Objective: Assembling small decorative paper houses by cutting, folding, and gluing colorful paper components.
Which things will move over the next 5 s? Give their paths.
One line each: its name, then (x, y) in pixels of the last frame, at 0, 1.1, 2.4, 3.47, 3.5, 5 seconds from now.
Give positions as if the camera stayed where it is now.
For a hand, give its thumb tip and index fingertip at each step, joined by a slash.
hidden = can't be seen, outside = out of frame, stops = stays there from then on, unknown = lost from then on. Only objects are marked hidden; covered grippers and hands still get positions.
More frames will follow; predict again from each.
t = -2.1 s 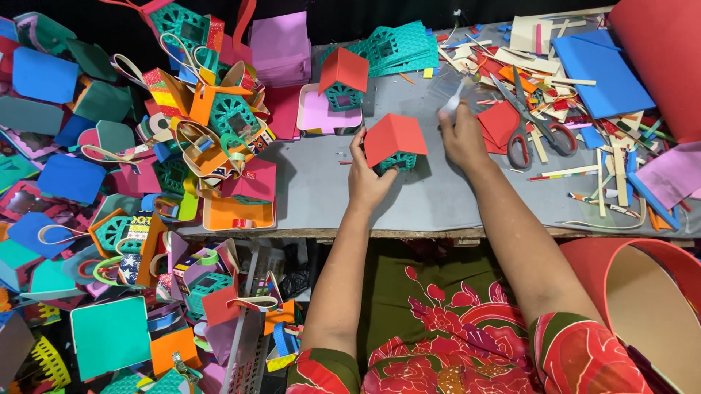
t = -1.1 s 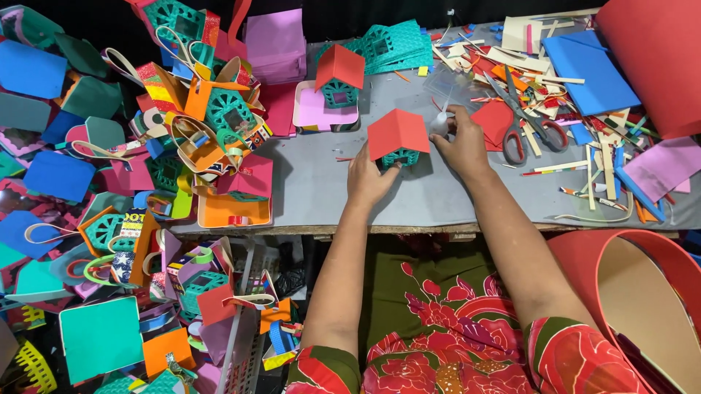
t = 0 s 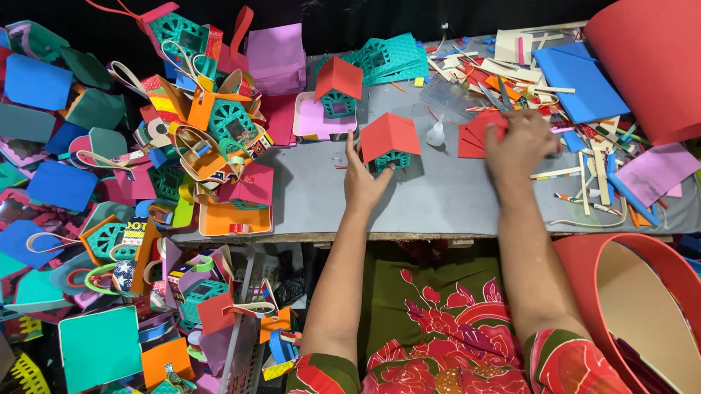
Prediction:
teal house with red roof: (390, 142) (406, 70) stops
small glue bottle: (436, 134) (436, 134) (436, 134) hidden hidden (473, 104)
red and grey scissors: (507, 107) (510, 118) (516, 99) (523, 105) (524, 106) (536, 120)
pink square sheet: (275, 48) (275, 48) (274, 34) (431, 131) (440, 147) (432, 127)
left hand: (393, 167)/(349, 131) (361, 174)/(342, 136) (280, 50)/(278, 51) (392, 174)/(385, 164) (400, 186)/(394, 177) (419, 164)/(407, 127)
right hand: (490, 127)/(502, 117) (522, 128)/(524, 123) (501, 126)/(503, 126) (505, 125)/(506, 124) (504, 125)/(506, 124) (461, 110)/(474, 106)

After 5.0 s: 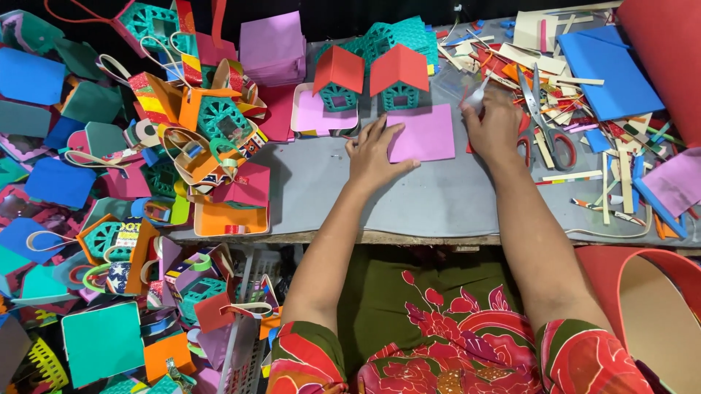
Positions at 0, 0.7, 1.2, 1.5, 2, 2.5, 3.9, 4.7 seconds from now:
red-roofed house on pink tray base: (333, 92) (333, 92) (333, 92) (333, 92) (333, 92) (329, 90) (403, 143) (405, 144)
small glue bottle: (474, 101) (467, 99) (470, 87) (463, 90) (460, 93) (454, 95) stops
red and grey scissors: (540, 123) (540, 123) (540, 123) (540, 123) (540, 123) (540, 123) (545, 114) (550, 148)
pink square sheet: (421, 134) (415, 129) (411, 125) (411, 121) (422, 125) stops
stack of small red sheets: (521, 120) (521, 120) (521, 120) (521, 120) (521, 120) (521, 120) (521, 120) (475, 134)
left hand: (415, 165)/(404, 126) (408, 159)/(397, 132) (408, 155)/(397, 134) (405, 154)/(391, 134) (402, 150)/(384, 133) (347, 131)/(341, 128) (364, 149)/(356, 128) (361, 150)/(359, 132)
right hand: (461, 108)/(475, 103) (455, 104)/(472, 114) (460, 95)/(474, 89) (452, 106)/(465, 91) (452, 111)/(471, 73) (467, 127)/(474, 111) (531, 132)/(528, 121) (464, 155)/(483, 124)

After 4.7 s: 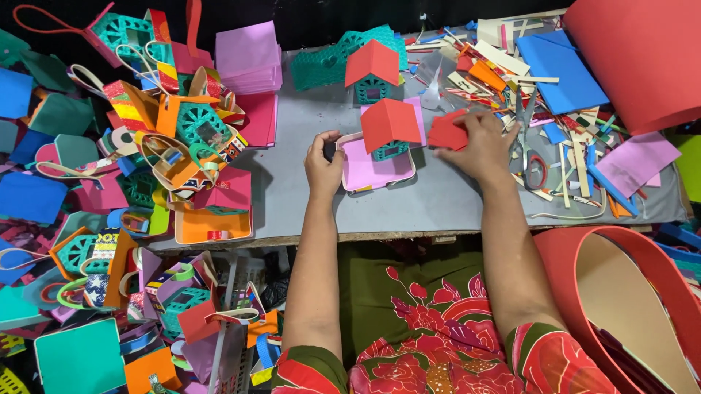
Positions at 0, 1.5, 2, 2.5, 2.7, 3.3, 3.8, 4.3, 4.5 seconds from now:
red-roofed house on pink tray base: (383, 146) (387, 147) (384, 148) (382, 146) (375, 146) (319, 139) (316, 134) stops
blue rectangular sheet: (561, 72) (561, 72) (557, 73) (542, 57) (531, 61) (422, 124) (424, 124) (408, 142) (393, 135)
left hand: (341, 153)/(338, 135) (339, 144)/(335, 129) (341, 147)/(337, 133) (340, 159)/(338, 134) (330, 154)/(327, 132) (346, 145)/(336, 126) (384, 173)/(366, 169) (375, 162)/(365, 145) (365, 159)/(362, 148)
right hand: (439, 154)/(455, 123) (466, 132)/(477, 122) (549, 130)/(564, 106) (589, 92)/(586, 81) (590, 114)/(575, 116) (466, 138)/(476, 121) (466, 137)/(484, 113) (461, 136)/(465, 117) (523, 144)/(531, 145)

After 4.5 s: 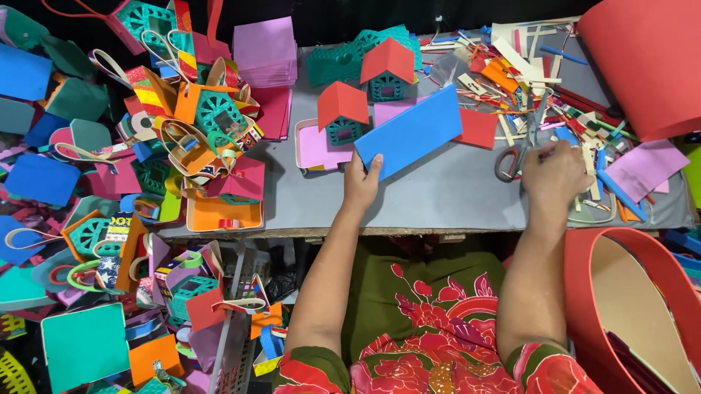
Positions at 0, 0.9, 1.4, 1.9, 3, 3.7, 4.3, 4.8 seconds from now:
red and grey scissors: (527, 140) (540, 112) (501, 117) (468, 116) (438, 152) stops
blue rectangular sheet: (409, 134) (387, 117) (378, 114) (360, 99) (363, 108) (369, 109) stops
left hand: (378, 157)/(374, 146) (360, 151)/(350, 137) (351, 150)/(345, 141) (333, 137)/(325, 128) (336, 140)/(325, 134) (353, 140)/(329, 131) stops
right hand: (537, 148)/(545, 149) (525, 136)/(506, 132) (523, 162)/(475, 127) (474, 156)/(449, 134) (432, 173)/(436, 169) (433, 172)/(434, 168) (434, 178)/(430, 173) (435, 177)/(431, 172)

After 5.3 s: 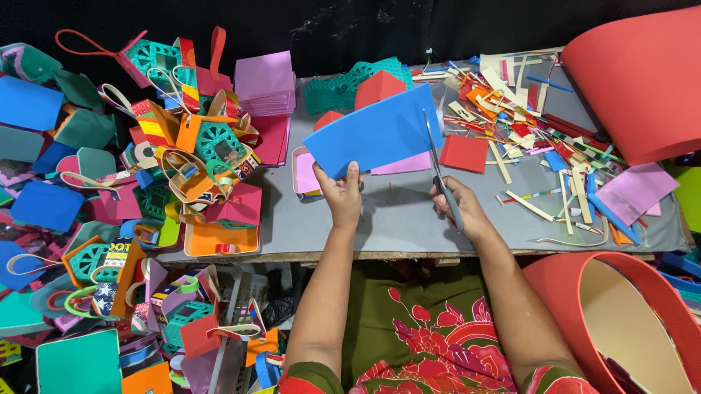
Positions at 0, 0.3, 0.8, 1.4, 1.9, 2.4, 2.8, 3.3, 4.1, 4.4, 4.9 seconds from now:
red and grey scissors: (437, 172) (439, 171) (441, 168) (438, 166) (445, 168) (457, 159) (455, 159) (456, 164) (476, 167) (544, 126) (555, 150)
blue rectangular sheet: (372, 132) (373, 133) (374, 131) (374, 131) (377, 133) (390, 141) (387, 142) (391, 154) (373, 154) (373, 154) (433, 146)
left hand: (354, 161)/(332, 152) (353, 161)/(331, 151) (356, 160)/(332, 150) (355, 159)/(330, 148) (358, 161)/(330, 147) (370, 171)/(343, 155) (368, 173)/(339, 157) (372, 180)/(345, 163) (359, 178)/(332, 168) (355, 178)/(333, 167) (381, 183)/(368, 164)
right hand: (433, 194)/(430, 194) (432, 192)/(431, 196) (433, 191)/(435, 195) (433, 192)/(436, 195) (431, 194)/(437, 201) (439, 188)/(443, 198) (435, 188)/(442, 200) (435, 182)/(440, 200) (449, 178)/(455, 185) (517, 166)/(551, 159) (463, 154)/(471, 131)

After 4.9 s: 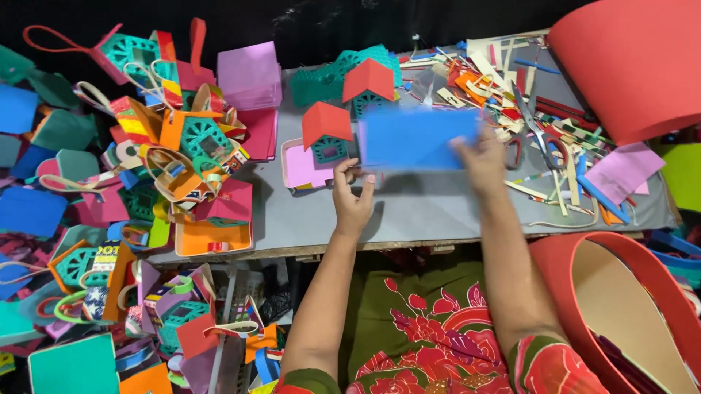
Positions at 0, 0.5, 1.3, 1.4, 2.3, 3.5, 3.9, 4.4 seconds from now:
red-roofed house on pink tray base: (322, 147) (322, 145) (406, 151) (407, 153) (444, 152) (400, 142) stops
pink square sheet: (364, 142) (364, 142) (364, 142) (364, 142) (383, 133) (299, 163) stops
blue rectangular sheet: (422, 139) (520, 86) (519, 107) stops
narrow blue strip: (421, 140) (421, 140) (452, 142) (459, 132) (507, 121) (405, 157) (413, 174) (394, 176)
left hand: (371, 179)/(356, 161) (333, 189)/(333, 180) (410, 196)/(411, 191) (422, 196)/(409, 181) (388, 153)/(361, 148) (387, 180)/(370, 152) (405, 194)/(412, 184) (398, 184)/(387, 184)
right hand: (454, 145)/(461, 121) (487, 112)/(528, 89) (453, 153)/(450, 126) (462, 147)/(464, 138) (478, 140)/(491, 137) (416, 171)/(413, 163) (414, 172)/(422, 159) (402, 185)/(401, 165)

